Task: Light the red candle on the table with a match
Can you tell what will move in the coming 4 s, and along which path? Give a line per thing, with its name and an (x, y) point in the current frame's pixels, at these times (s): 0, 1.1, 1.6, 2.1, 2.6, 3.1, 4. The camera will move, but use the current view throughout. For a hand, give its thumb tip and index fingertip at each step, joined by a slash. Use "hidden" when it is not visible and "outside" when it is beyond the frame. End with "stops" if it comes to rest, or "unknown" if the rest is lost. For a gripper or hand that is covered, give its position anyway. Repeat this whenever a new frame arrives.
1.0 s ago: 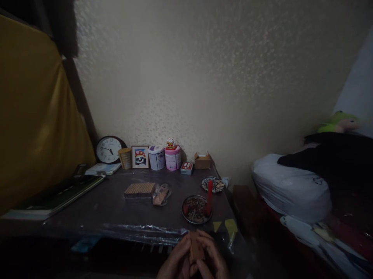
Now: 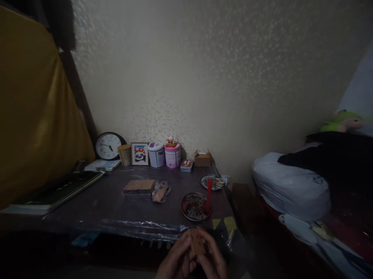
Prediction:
small brown matchbox: (197, 244) (201, 258) (200, 259) (193, 258) stops
left hand: (191, 237)/(199, 234) (198, 245)/(208, 248) (196, 246)/(208, 249) (193, 240)/(202, 252) (193, 240)/(200, 259) (194, 241)/(202, 254) (195, 241)/(202, 256)
right hand: (201, 251)/(198, 231) (208, 240)/(206, 241) (208, 239)/(207, 242) (205, 247)/(202, 251) (204, 252)/(201, 257) (204, 252)/(200, 257) (204, 253)/(201, 259)

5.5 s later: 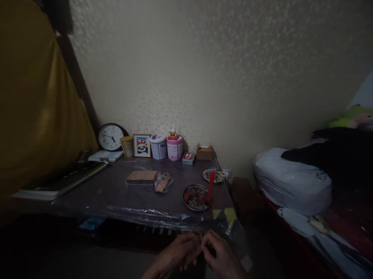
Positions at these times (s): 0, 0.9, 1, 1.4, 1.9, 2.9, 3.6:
small brown matchbox: (194, 249) (194, 236) stops
left hand: (200, 236)/(200, 250) (195, 233)/(195, 218) (196, 234)/(195, 218) (197, 237)/(195, 219) (197, 233)/(194, 218) (195, 227)/(194, 227) (193, 223)/(192, 228)
right hand: (206, 246)/(204, 251) (210, 231)/(213, 235) (209, 230)/(213, 235) (207, 232)/(211, 236) (203, 242)/(206, 247) stops

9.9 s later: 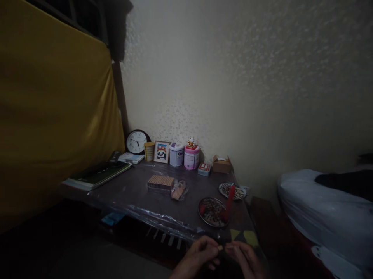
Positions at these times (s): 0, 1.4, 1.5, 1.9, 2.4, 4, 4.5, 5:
small brown matchbox: (219, 250) (217, 243) (215, 241) (215, 241) (215, 243) (206, 229) (205, 226) (203, 225)
wooden matchstick: hidden (224, 242) (226, 240) (233, 241) (236, 243) hidden hidden (252, 212)
left hand: (217, 249)/(219, 249) (213, 241)/(214, 237) (211, 240)/(213, 236) (212, 239)/(212, 237) (211, 239)/(213, 238) (198, 226)/(202, 225) (197, 224)/(200, 223) (198, 223)/(201, 223)

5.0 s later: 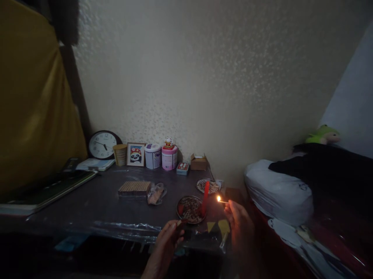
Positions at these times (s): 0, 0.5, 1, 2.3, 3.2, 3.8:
wooden matchstick: (223, 202) (218, 193) (215, 184) (213, 182) (257, 173) (241, 198)
right hand: (231, 202)/(228, 203) (226, 195)/(226, 195) (221, 185)/(222, 186) (219, 183)/(219, 185) (259, 179)/(258, 181) (251, 193)/(252, 199)

